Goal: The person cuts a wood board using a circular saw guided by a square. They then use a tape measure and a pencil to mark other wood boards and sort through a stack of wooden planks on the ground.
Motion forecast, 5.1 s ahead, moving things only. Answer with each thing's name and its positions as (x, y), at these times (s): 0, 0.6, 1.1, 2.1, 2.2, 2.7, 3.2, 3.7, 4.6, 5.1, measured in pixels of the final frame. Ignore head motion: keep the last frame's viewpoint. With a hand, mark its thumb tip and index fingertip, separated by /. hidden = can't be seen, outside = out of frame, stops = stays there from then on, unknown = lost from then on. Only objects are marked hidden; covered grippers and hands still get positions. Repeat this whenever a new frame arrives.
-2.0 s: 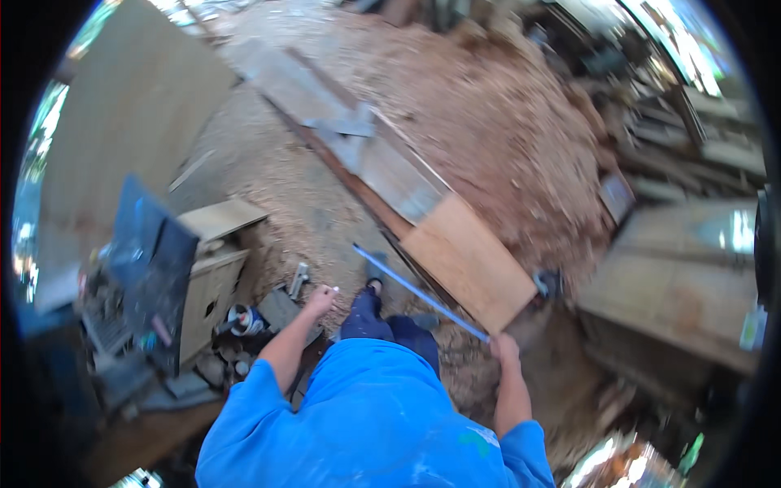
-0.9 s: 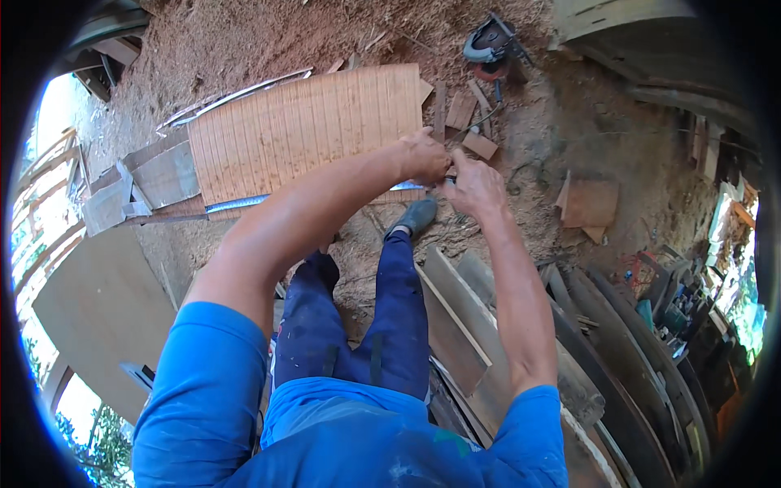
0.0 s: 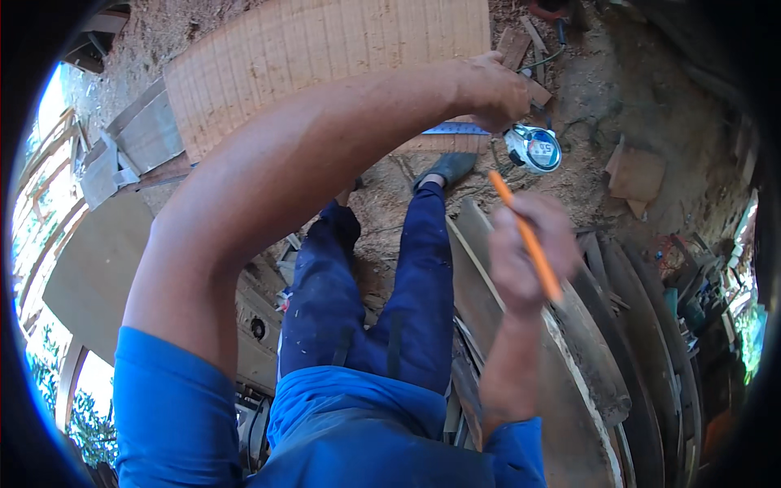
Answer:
tape measure: (533, 149) (537, 149) (536, 149) (536, 149) (538, 148) (532, 207) (329, 297) (160, 171) (149, 139) (149, 139)
orange pencil: (526, 235) (502, 199) (470, 160) (462, 157) (465, 153) (583, 237) (343, 257) (153, 142) hidden hidden
grey wooden guide square: (120, 165) (120, 165) (120, 165) (120, 165) (120, 165) (120, 165) (120, 165) (135, 158) (304, 137) (355, 122)
left hand: (494, 126)/(490, 115) (496, 130)/(493, 118) (495, 130)/(491, 119) (497, 128)/(490, 119) (502, 128)/(494, 118) (502, 185)/(502, 176) (290, 264)/(290, 257) (135, 163)/(148, 168) (294, 159)/(265, 134) (344, 137)/(308, 108)
right hand: (507, 212)/(519, 199) (475, 185)/(484, 173) (472, 203)/(484, 164) (460, 205)/(476, 164) (461, 198)/(477, 159) (540, 243)/(581, 213) (345, 303)/(355, 284) (168, 178)/(161, 161) unknown

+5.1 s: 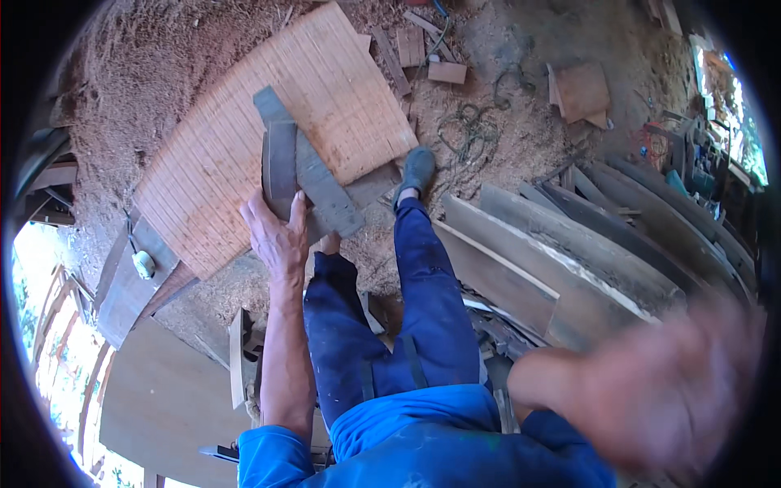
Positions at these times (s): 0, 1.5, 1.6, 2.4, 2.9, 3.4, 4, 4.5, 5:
grey wooden guide square: (305, 177) (306, 167) (299, 170) (304, 160) (308, 175) (311, 174) (310, 166) (309, 163) (304, 168)
red and grey circular saw: outside outside outside outside (499, 48) (487, 299) (415, 305) (399, 295) (404, 291)
left hand: (302, 193)/(262, 183) (307, 193)/(272, 153) (304, 197)/(269, 158) (304, 216)/(266, 174) (307, 197)/(269, 154) (300, 183)/(266, 141) (303, 180)/(264, 138) (300, 182)/(266, 140) (296, 184)/(262, 143)

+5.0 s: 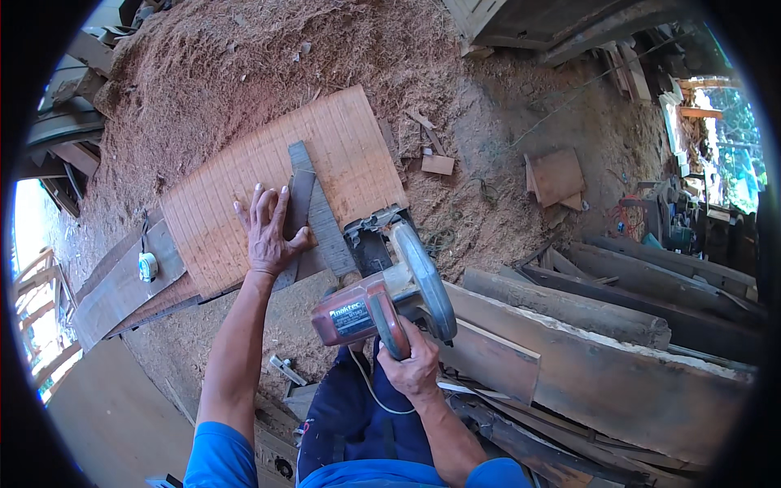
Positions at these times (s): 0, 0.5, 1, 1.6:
red and grey circular saw: (388, 290) (384, 288) (355, 288) (361, 283)
left hand: (304, 233)/(284, 190) (299, 232)/(284, 190) (306, 239)/(292, 191) (308, 238)/(302, 196)

